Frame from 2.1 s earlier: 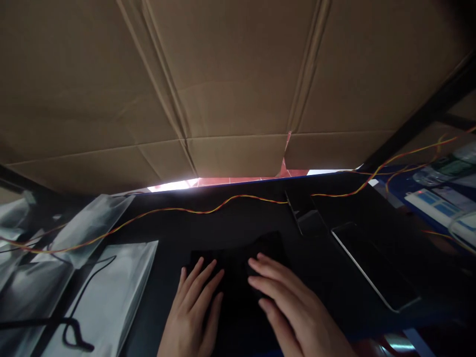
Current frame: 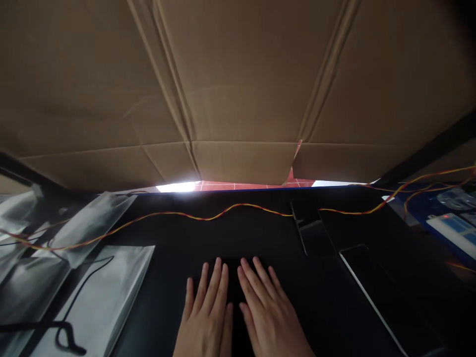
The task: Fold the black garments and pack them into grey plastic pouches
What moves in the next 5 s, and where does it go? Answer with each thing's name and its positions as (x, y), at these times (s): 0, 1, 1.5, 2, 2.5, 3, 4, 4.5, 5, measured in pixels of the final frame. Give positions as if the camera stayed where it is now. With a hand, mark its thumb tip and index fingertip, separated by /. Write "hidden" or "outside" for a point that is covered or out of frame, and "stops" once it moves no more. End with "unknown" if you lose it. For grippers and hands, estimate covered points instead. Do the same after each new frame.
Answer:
black garment: (234, 297) (238, 311) (234, 312) (237, 300) (247, 324) (239, 306) hidden hidden hidden
grey translucent plastic pouch: (106, 301) (106, 301) (147, 301) (190, 301) (178, 297) (200, 301) (213, 303) (214, 304) (217, 303)
left hand: (222, 301)/(231, 270) (169, 303)/(168, 267) unknown
right hand: (249, 299)/(238, 267) (280, 292)/(271, 257) (250, 314)/(233, 305) (237, 316)/(230, 335) (247, 345)/(235, 319) (227, 335)/(219, 299) (206, 334)/(195, 302) (217, 347)/(201, 326) (221, 320)/(213, 288)

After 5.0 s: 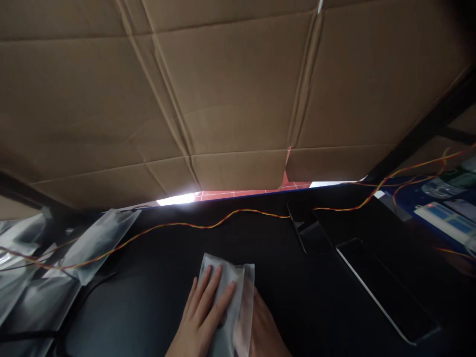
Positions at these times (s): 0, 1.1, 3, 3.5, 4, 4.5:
grey translucent plastic pouch: (225, 307) (231, 302) (125, 293) (162, 296) (196, 298) (228, 301)
right hand: (230, 325)/(219, 293) (253, 341)/outside (264, 305)/(251, 274) (266, 304)/(250, 273) (269, 302)/(254, 272) (258, 262)/(257, 272)

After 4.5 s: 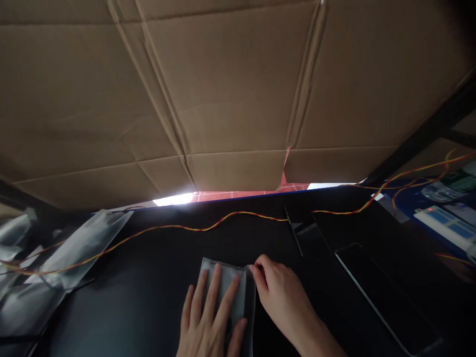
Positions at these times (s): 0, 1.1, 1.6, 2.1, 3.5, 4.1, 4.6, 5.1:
black garment: hidden hidden hidden hidden (262, 299) (250, 309) (247, 312) (244, 303)
left hand: (229, 312)/(235, 281) (220, 298)/(233, 268) (223, 294)/(233, 265) (217, 299)/(228, 268) unknown
right hand: (255, 268)/(254, 277) (248, 287)/(257, 308) (251, 321)/(263, 344) (261, 310)/(248, 297) (299, 294)/(290, 270) (324, 299)/(311, 284) (291, 279)/(286, 282) (271, 353)/(247, 296)

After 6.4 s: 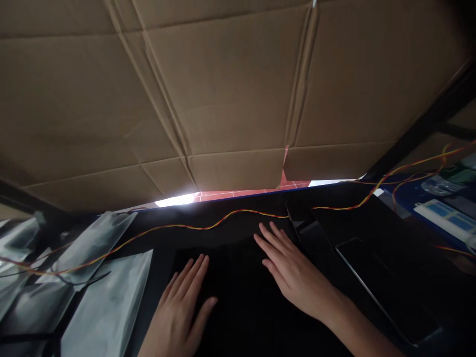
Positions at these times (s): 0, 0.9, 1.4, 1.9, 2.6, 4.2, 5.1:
black garment: (239, 299) (246, 304) (239, 307) (239, 309) (255, 308) (244, 306) (244, 315)
grey translucent plastic pouch: (109, 305) (109, 305) (109, 305) (109, 305) (109, 305) (109, 305) (171, 304)
left hand: (207, 294)/(207, 260) (173, 276)/(184, 269) unknown
right hand: (264, 262)/(252, 237) (288, 248)/(281, 256) (289, 348)/(271, 338) (278, 304)/(263, 293) (309, 278)/(321, 286) (267, 290)/(272, 290) (249, 332)/(235, 331)

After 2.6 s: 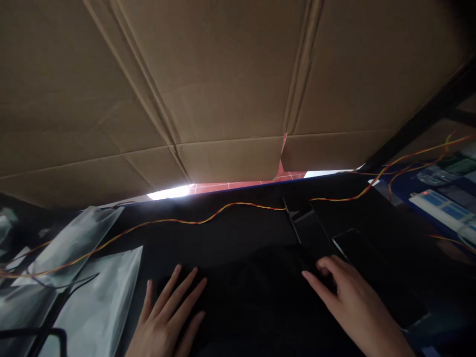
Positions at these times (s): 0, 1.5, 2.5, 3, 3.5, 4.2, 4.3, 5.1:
black garment: (251, 302) (240, 302) (240, 309) (250, 301) (255, 297) (259, 310) (266, 307) (269, 302)
grey translucent plastic pouch: (94, 305) (94, 305) (161, 306) (197, 306) (199, 308) (194, 311) (194, 311) (199, 312)
left hand: (193, 311)/(207, 279) (207, 306)/(226, 278) unknown
right hand: (306, 271)/(317, 277) (264, 285)/(268, 284) (245, 327)/(230, 326) (266, 305)/(244, 292) (236, 335)/(229, 319) (262, 303)/(253, 274) (287, 277)/(288, 264) (274, 269)/(276, 241)

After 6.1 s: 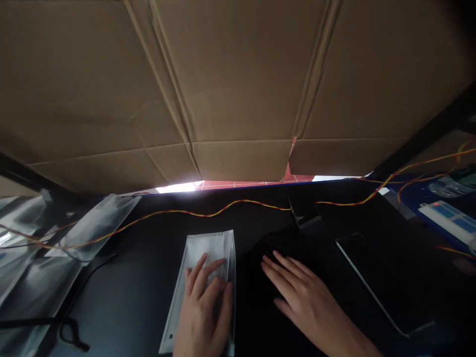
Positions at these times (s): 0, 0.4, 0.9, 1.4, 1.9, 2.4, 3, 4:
black garment: (274, 286) (262, 290) (264, 289) (258, 295) (254, 294) (246, 291) stops
grey translucent plastic pouch: (204, 292) (215, 290) (214, 292) (199, 288) (204, 283) (197, 281) (204, 296) (211, 292)
left hand: (223, 288)/(229, 293) (226, 289)/(235, 288) (232, 299)/(243, 289) (218, 287)/(225, 264) (218, 282)/(218, 293) (218, 301)/(225, 262) (216, 323)/(219, 271) outside/(236, 268)
right hand: (280, 294)/(258, 268) (266, 291)/(246, 283) (243, 305)/(233, 291) (266, 280)/(251, 255) (235, 307)/(222, 291) (225, 348)/(217, 320) (235, 325)/(214, 298) (221, 344)/(219, 327)

